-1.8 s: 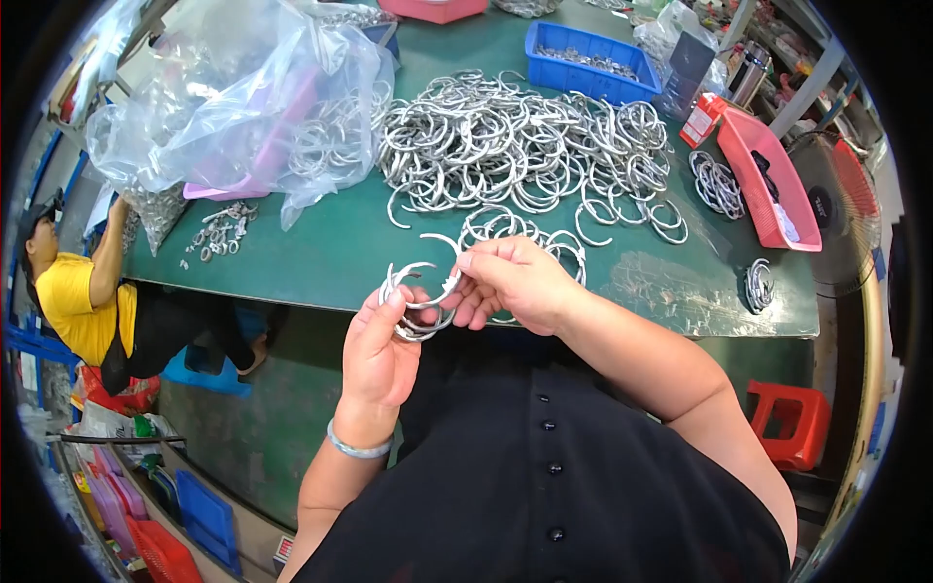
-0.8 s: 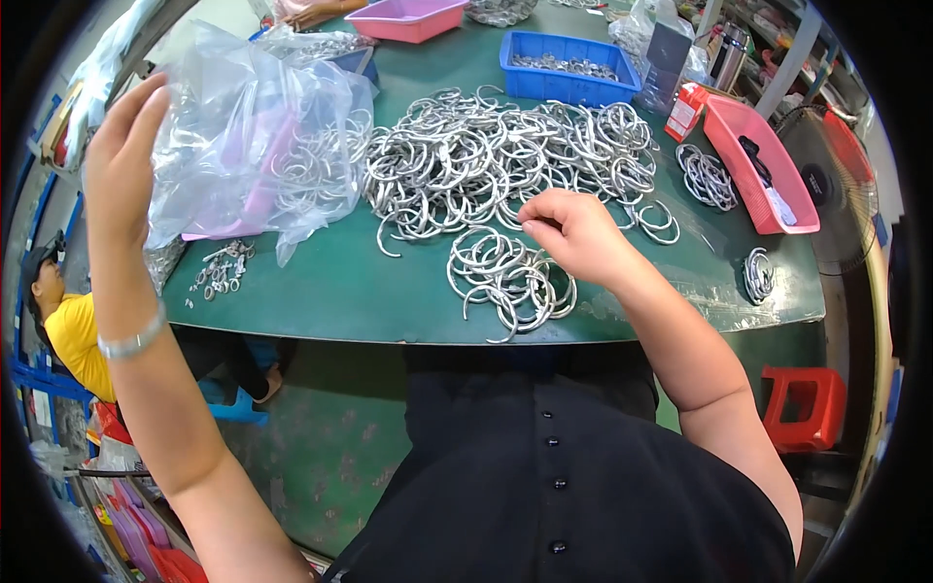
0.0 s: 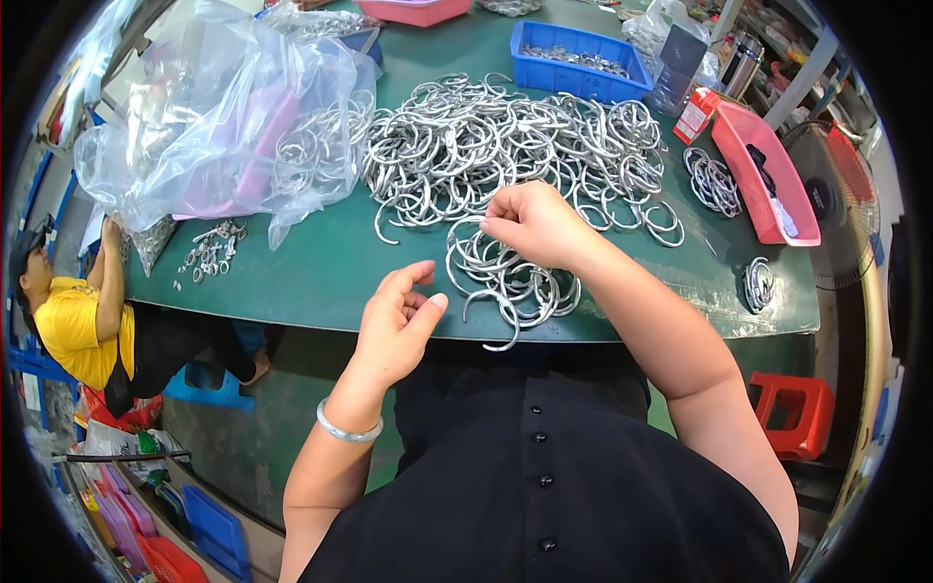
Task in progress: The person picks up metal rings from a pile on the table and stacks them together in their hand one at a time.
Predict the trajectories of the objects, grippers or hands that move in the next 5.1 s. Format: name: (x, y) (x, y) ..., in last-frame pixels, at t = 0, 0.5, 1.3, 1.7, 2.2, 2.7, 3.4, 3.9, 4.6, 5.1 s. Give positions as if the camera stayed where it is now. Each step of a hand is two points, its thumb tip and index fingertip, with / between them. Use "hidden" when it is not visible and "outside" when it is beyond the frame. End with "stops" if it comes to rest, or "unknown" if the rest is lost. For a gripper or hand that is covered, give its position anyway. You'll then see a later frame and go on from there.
bunch of silver metal rings: (466, 238) (432, 237) (385, 288) (367, 285) (371, 304) (417, 328) (409, 327) (402, 328) (402, 325) (406, 320)
open silver metal ring: (491, 316) (491, 316) (475, 361) (469, 375) (452, 327) (433, 310) hidden hidden hidden hidden
open silver metal ring: hidden hidden hidden hidden hidden hidden hidden hidden (459, 230) (439, 244)
left hand: (441, 300)/(432, 271) (413, 280)/(414, 273) (359, 300)/(372, 297) (346, 305)/(361, 298) (349, 310)/(361, 308) (381, 316)/(407, 308) (398, 317)/(407, 318) (394, 321)/(403, 313) (400, 316)/(408, 312) (416, 307)/(427, 299)
right hand: (486, 225)/(497, 226) (463, 225)/(470, 225) (495, 367)/(496, 358) (497, 374)/(489, 365) (488, 314)/(485, 315) (482, 321)/(478, 311) (510, 250)/(503, 241) (505, 209)/(504, 206) (482, 219)/(487, 220) (470, 233)/(473, 233)

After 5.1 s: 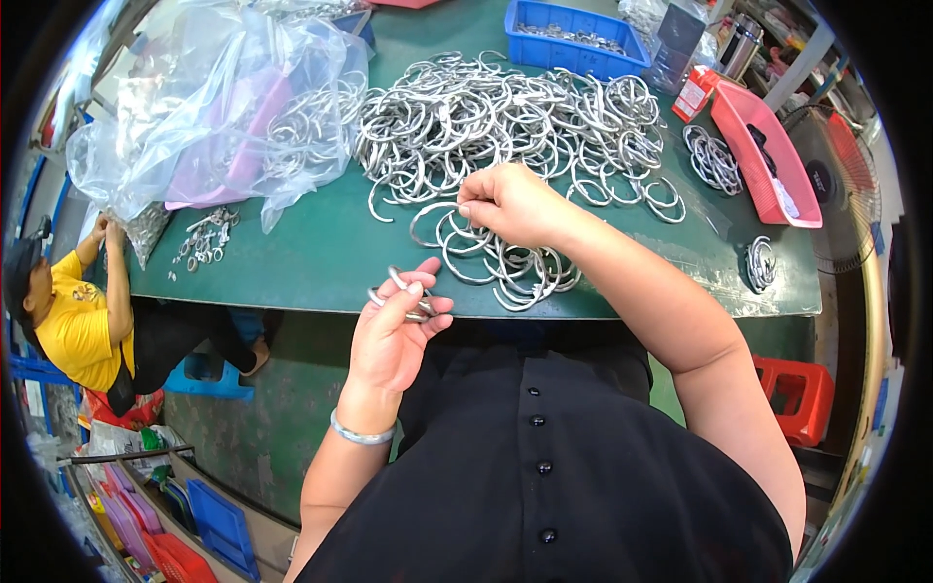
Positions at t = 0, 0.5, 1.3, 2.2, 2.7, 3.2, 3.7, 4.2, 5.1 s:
bunch of silver metal rings: (402, 299) (407, 298) (404, 295) (376, 303) (372, 308) (361, 305) (381, 304) (429, 279) (378, 290)
open silver metal ring: (434, 222) (421, 222) (408, 222) (404, 268) (405, 273) (401, 271) (429, 272) (478, 260) (636, 172)
left hand: (412, 285)/(424, 277) (419, 287)/(432, 281) (412, 282)/(427, 272) (375, 278)/(394, 274) (377, 285)/(392, 283) (382, 291)/(395, 285) (418, 293)/(425, 284) (453, 269)/(466, 266) (380, 277)/(391, 267)
right hand: (467, 209)/(469, 210) (454, 219)/(452, 212) (447, 221)/(444, 215) (471, 272)/(451, 256) (468, 271)/(453, 263) (455, 278)/(440, 262) (473, 280)/(464, 267) (522, 269)/(510, 264) (638, 172)/(636, 158)

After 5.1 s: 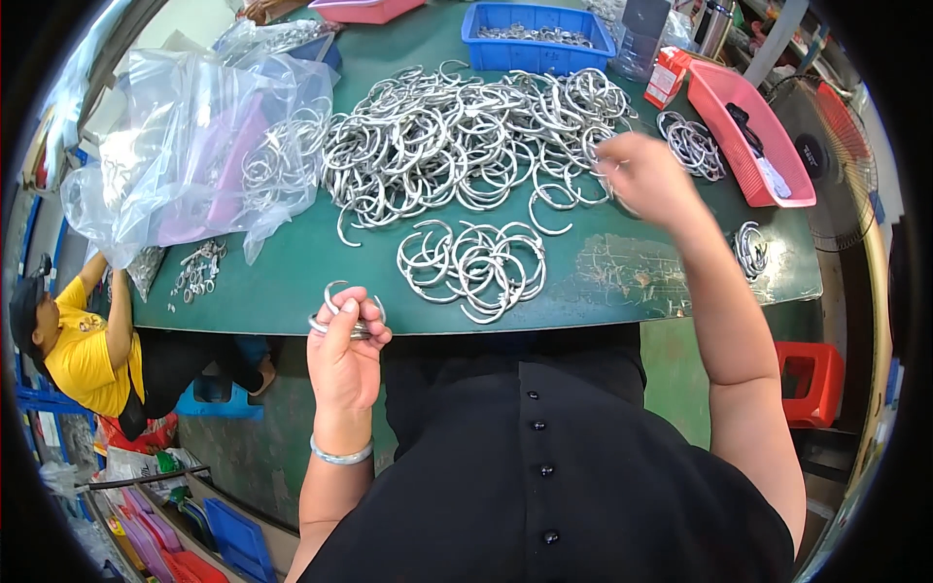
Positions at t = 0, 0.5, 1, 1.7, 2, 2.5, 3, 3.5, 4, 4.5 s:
bunch of silver metal rings: (347, 315) (345, 334) (374, 331) (352, 325) (367, 326) (366, 333) (354, 328) (324, 326) (327, 326) (328, 335)
open silver metal ring: hidden hidden (423, 267) (401, 282) (402, 290) (402, 324) (385, 317) (346, 304) (351, 305) hidden
left hand: (348, 302)/(357, 292) (358, 321)/(367, 312) (393, 321)/(403, 300) (354, 304)/(379, 304) (364, 300)/(381, 311) (371, 323)/(378, 335) (358, 323)/(364, 332) (329, 328)/(341, 328) (333, 330)/(344, 326) (325, 330)/(331, 328)
right hand: (607, 170)/(605, 156) (423, 243)/(421, 242) (436, 239)/(430, 234) (439, 277)/(437, 268) (441, 298)/(437, 291) (443, 304)/(426, 287) (459, 306)/(458, 292) (460, 305)/(462, 293) (437, 267)/(439, 257) (426, 230)/(418, 224)

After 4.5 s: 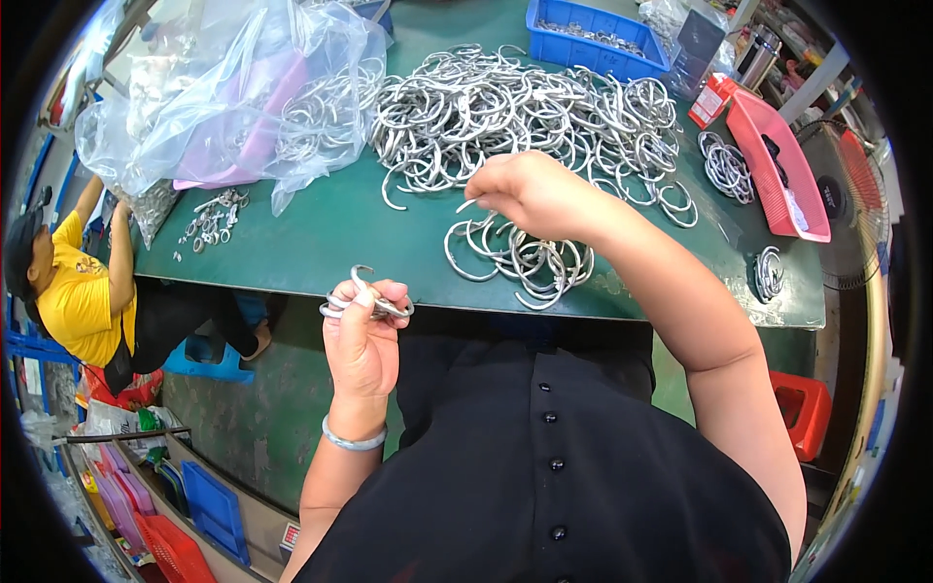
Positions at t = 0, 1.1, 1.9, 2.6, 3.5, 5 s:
bunch of silver metal rings: (366, 300) (386, 296) (394, 276) (375, 288) hidden hidden
open silver metal ring: (472, 206) (464, 263) (405, 264) (394, 273) hidden hidden
left hand: (364, 294)/(370, 293) (429, 292)/(423, 264) (363, 275)/(380, 275) (352, 290)/(367, 279) (211, 30)/(205, 37) (419, 263)/(428, 269)
right hand: (484, 204)/(474, 197) (434, 233)/(423, 222) (452, 263)/(442, 256) (453, 266)/(441, 255) (482, 255)/(485, 243) (515, 245)/(497, 246)

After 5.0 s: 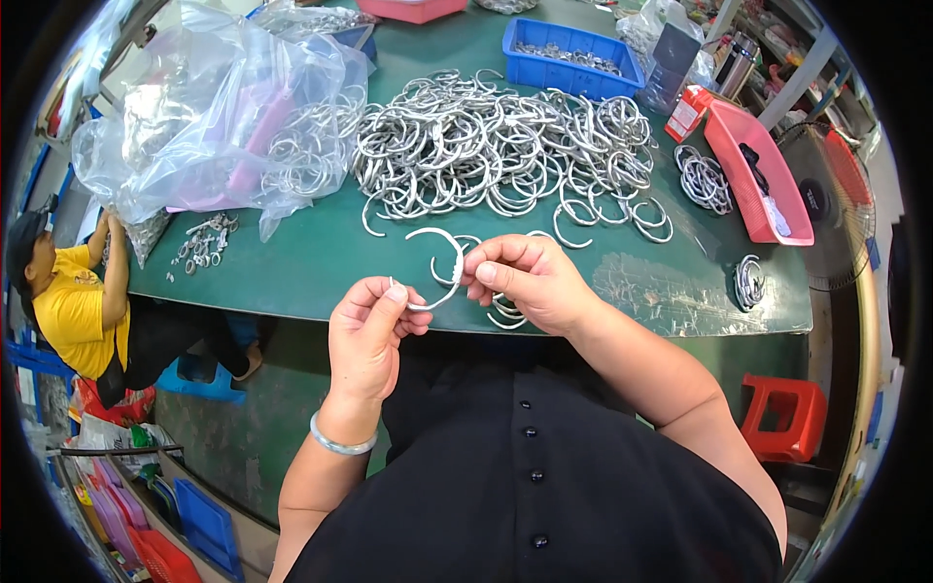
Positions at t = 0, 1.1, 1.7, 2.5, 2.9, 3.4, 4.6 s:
bunch of silver metal rings: (430, 271) (387, 290) (405, 300) (419, 317) (426, 324) (417, 304) (427, 313)
left hand: (394, 286)/(402, 292) (357, 288)/(367, 296) (376, 290)/(389, 283) (389, 296)/(405, 294) (397, 302)/(413, 301) (408, 289)/(414, 267) (400, 295)/(414, 268)
right hand: (483, 268)/(467, 269) (496, 237)/(490, 232) (501, 237)/(492, 232) (504, 223)/(504, 216) (506, 217)/(506, 214) (476, 317)/(464, 300) (571, 211)/(564, 189)

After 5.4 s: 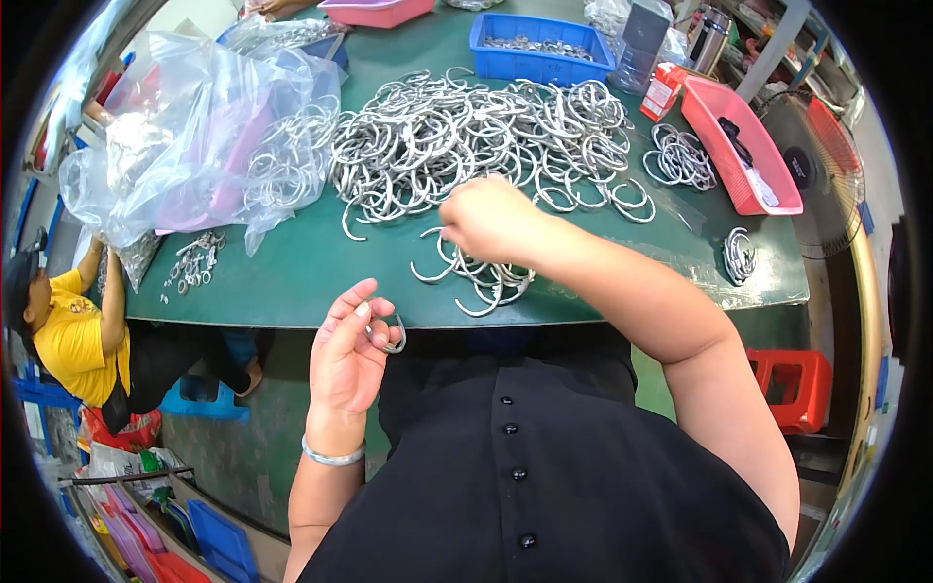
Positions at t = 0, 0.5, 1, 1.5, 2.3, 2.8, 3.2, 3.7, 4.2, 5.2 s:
bunch of silver metal rings: (385, 329) (386, 334) (397, 329) (401, 329) (397, 312) (401, 313) (389, 316) (391, 288) (396, 289) (390, 301)
open silver metal ring: (433, 258) (411, 259) (406, 283) (414, 282) (402, 298) (406, 300) hidden hidden hidden hidden
open silver metal ring: hidden hidden hidden hidden hidden (502, 263) (444, 250) (405, 280) hidden hidden
left hand: (362, 307)/(368, 283) (366, 301)/(378, 283) (373, 297)/(390, 284) (379, 296)/(397, 283) (373, 300)/(386, 287) (376, 300)/(387, 287) (376, 294)/(382, 291) (399, 283)/(383, 260) (358, 282)/(359, 251) (346, 297)/(352, 260)
right hand: (454, 231)/(463, 223) (426, 233)/(434, 229) (422, 249)/(436, 249) (440, 247)/(447, 247) (500, 251)/(504, 245) (497, 234)/(504, 235) (453, 271)/(453, 254) (417, 294)/(402, 264) (459, 256)/(451, 227) (474, 252)/(466, 237)

